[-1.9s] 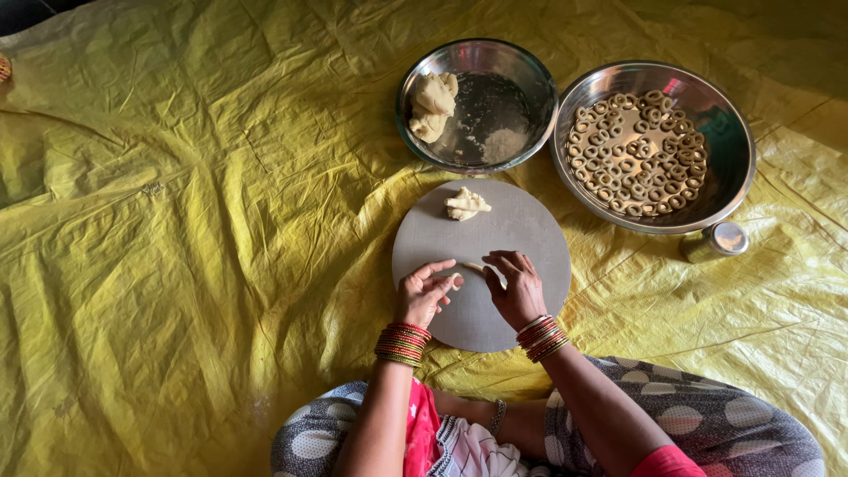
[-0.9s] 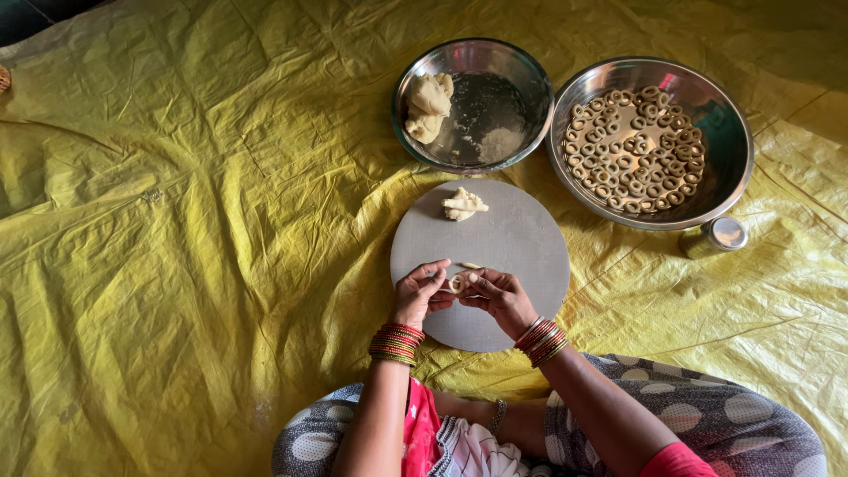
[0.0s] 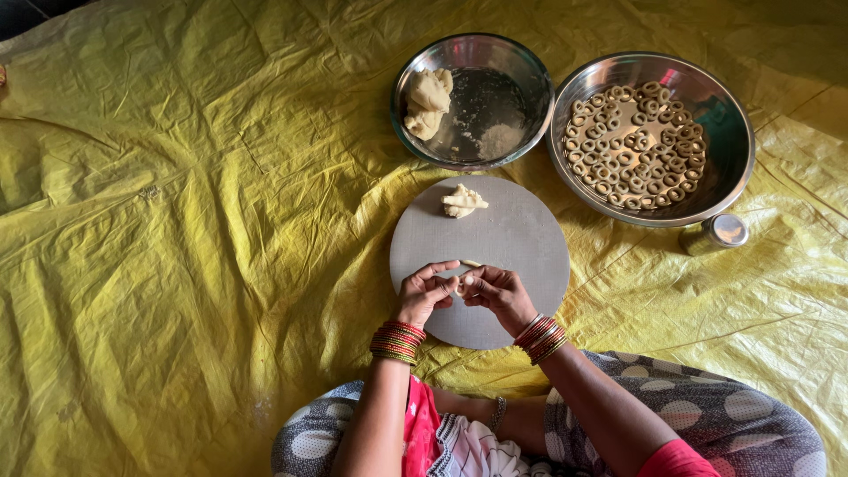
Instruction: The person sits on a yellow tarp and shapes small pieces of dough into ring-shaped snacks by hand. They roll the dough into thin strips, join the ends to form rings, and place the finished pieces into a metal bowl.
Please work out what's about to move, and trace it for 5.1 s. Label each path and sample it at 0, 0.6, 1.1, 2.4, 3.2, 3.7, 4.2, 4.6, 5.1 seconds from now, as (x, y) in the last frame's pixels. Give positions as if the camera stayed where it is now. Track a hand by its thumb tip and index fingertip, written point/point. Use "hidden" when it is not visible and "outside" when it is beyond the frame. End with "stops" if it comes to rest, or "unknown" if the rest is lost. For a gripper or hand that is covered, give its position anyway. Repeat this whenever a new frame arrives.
left hand: (456, 281)/(457, 267) (451, 275)/(449, 259) (460, 287)/(449, 258) (457, 282)/(450, 259) (453, 280)/(450, 260) (446, 271)/(447, 256) (444, 269)/(448, 261) (454, 275)/(452, 262) (439, 270)/(434, 267)
right hand: (472, 278)/(464, 283) (470, 284)/(462, 282) (472, 283)/(465, 279) (471, 281)/(464, 277) (468, 285)/(460, 281) (468, 283)/(459, 281) (466, 287)/(460, 280) (464, 290)/(457, 280) (554, 230)/(555, 206)

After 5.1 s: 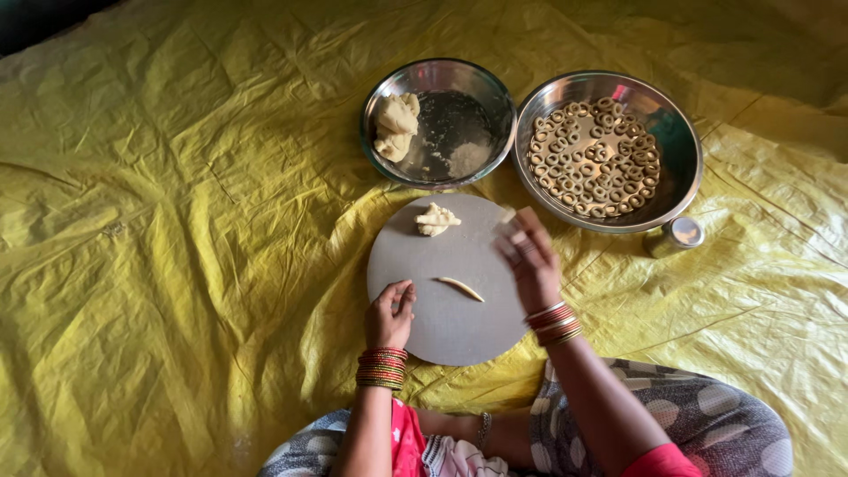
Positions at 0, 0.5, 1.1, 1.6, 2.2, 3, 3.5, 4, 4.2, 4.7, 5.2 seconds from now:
thin dough strip shaped into a ring: (461, 286) (461, 286) (436, 287) (413, 300) (424, 295) (419, 290) (412, 290) (417, 291) (416, 292) (412, 297) (418, 299)
left hand: (413, 286)/(409, 284) (418, 288)/(408, 280) (418, 296)/(415, 285) (416, 290)/(417, 284) (418, 291)/(421, 285) (425, 291)/(424, 279) (431, 290)/(414, 257) (427, 300)/(429, 263) (427, 303)/(432, 265) (424, 304)/(427, 263) (430, 308)/(433, 268)
right hand: (521, 241)/(522, 218) (477, 263)/(481, 237) (462, 289)/(461, 280) (453, 301)/(449, 291) (451, 299)/(445, 284) (448, 301)/(445, 283) (441, 304)/(440, 289) (443, 302)/(443, 273) stops

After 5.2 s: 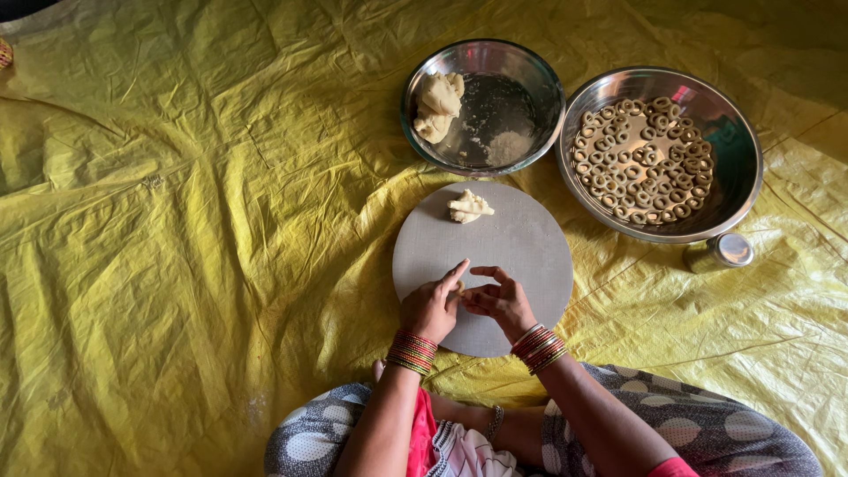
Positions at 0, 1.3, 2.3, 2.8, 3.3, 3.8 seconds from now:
left hand: (457, 298)/(465, 257) (457, 290)/(450, 256) (459, 287)/(455, 263) (459, 283)/(452, 261) (452, 279)/(449, 263) (454, 286)/(449, 267)
right hand: (470, 293)/(473, 271) (477, 284)/(472, 281) (482, 285)/(476, 275) (472, 294)/(463, 270) (470, 297)/(459, 281) (469, 293)/(458, 282)

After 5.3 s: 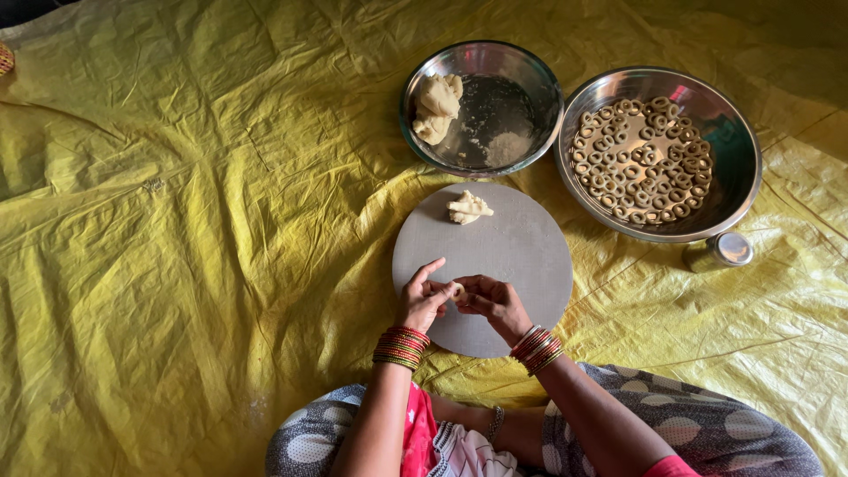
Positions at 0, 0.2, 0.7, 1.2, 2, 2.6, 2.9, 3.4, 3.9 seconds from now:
left hand: (454, 286)/(443, 262) (458, 287)/(448, 263) (452, 282)/(445, 263) (448, 277)/(441, 262) (434, 285)/(434, 274) (438, 284)/(435, 277) (440, 284)/(434, 275) (441, 286)/(436, 277) (446, 281)/(438, 266)
right hand: (464, 296)/(456, 283) (466, 296)/(458, 283) (466, 294)/(460, 282) (467, 297)/(461, 288) (461, 305)/(454, 286) (460, 298)/(463, 282) (631, 231)/(650, 213) (472, 284)/(474, 254) (471, 236)/(474, 213)

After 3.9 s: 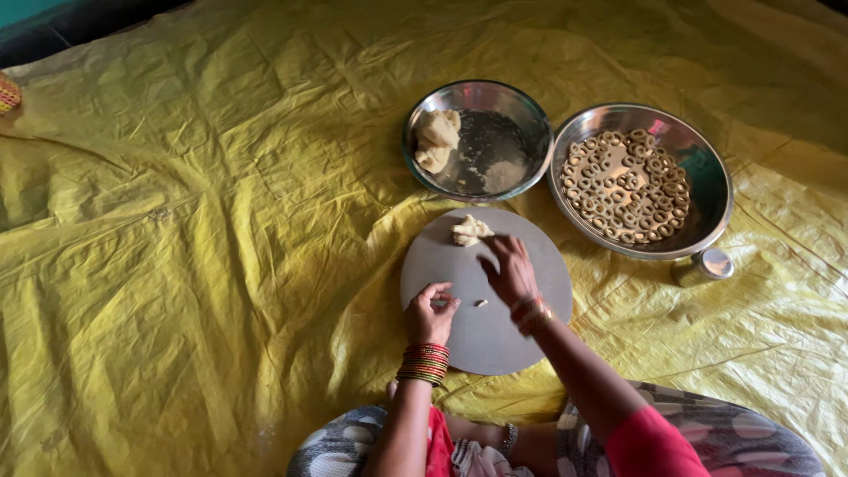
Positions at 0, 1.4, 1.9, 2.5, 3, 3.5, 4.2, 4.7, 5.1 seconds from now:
left hand: (457, 303)/(449, 289) (464, 311)/(443, 281) (445, 303)/(454, 274) (490, 320)/(488, 301) (466, 310)/(468, 292) (462, 300)/(473, 301) (462, 297)/(475, 295) (476, 301)/(480, 285) (457, 296)/(469, 307)
right hand: (480, 259)/(483, 237) (470, 352)/(464, 321) (493, 387)/(471, 343) (485, 359)/(488, 303) (481, 338)/(487, 289) (493, 320)/(497, 280) (518, 297)/(502, 273) (527, 292)/(501, 273) (506, 306)/(489, 280)

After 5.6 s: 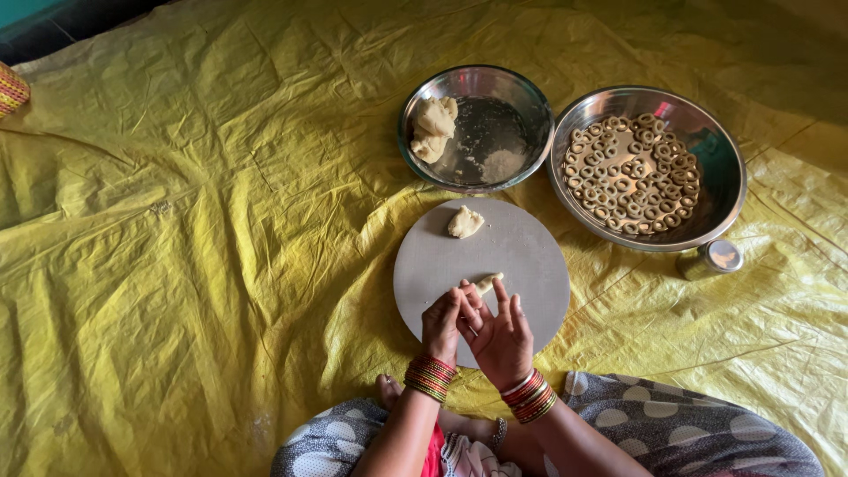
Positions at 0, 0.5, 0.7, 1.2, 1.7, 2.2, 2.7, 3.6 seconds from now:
left hand: (452, 291)/(471, 292) (480, 304)/(478, 285) (475, 304)/(474, 299) (466, 297)/(456, 279) (480, 309)/(484, 309) (461, 296)/(471, 315) (492, 320)/(492, 299) (482, 319)/(478, 334)
right hand: (517, 298)/(491, 276) (529, 291)/(493, 271) (528, 291)/(488, 272) (520, 292)/(486, 272) (528, 295)/(505, 270) (523, 296)/(498, 272) (537, 291)/(517, 266) (515, 299)/(501, 269)

